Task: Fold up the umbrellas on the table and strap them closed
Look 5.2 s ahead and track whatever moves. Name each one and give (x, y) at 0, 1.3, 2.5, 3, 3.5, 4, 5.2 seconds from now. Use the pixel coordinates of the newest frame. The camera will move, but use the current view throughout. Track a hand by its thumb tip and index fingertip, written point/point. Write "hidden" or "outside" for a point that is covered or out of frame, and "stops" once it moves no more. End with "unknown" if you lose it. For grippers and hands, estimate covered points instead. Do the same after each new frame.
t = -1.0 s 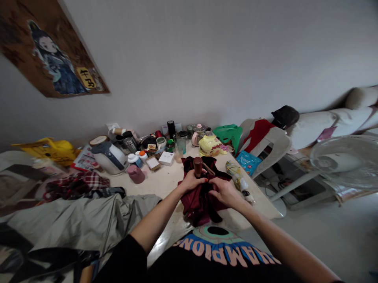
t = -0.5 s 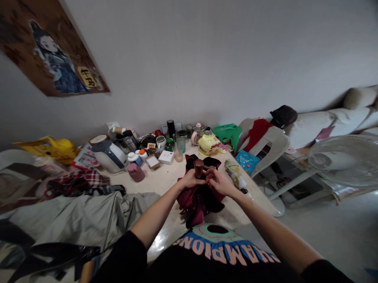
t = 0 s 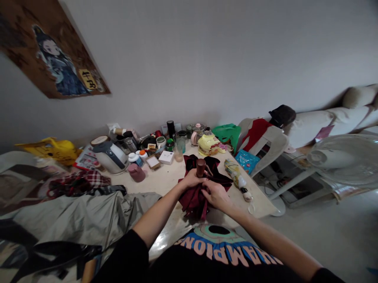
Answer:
left hand: (208, 180)/(207, 176) (208, 190)/(209, 185) (202, 190)/(203, 166) (194, 168)/(198, 158) (200, 175)/(204, 174) (202, 196)/(202, 175) (210, 186)/(200, 165)
right hand: (203, 190)/(203, 190) (217, 172)/(211, 171) (200, 184)/(200, 180) (200, 184)/(200, 180) (201, 183)/(206, 169) (202, 184)/(210, 165) (199, 181)/(201, 177)

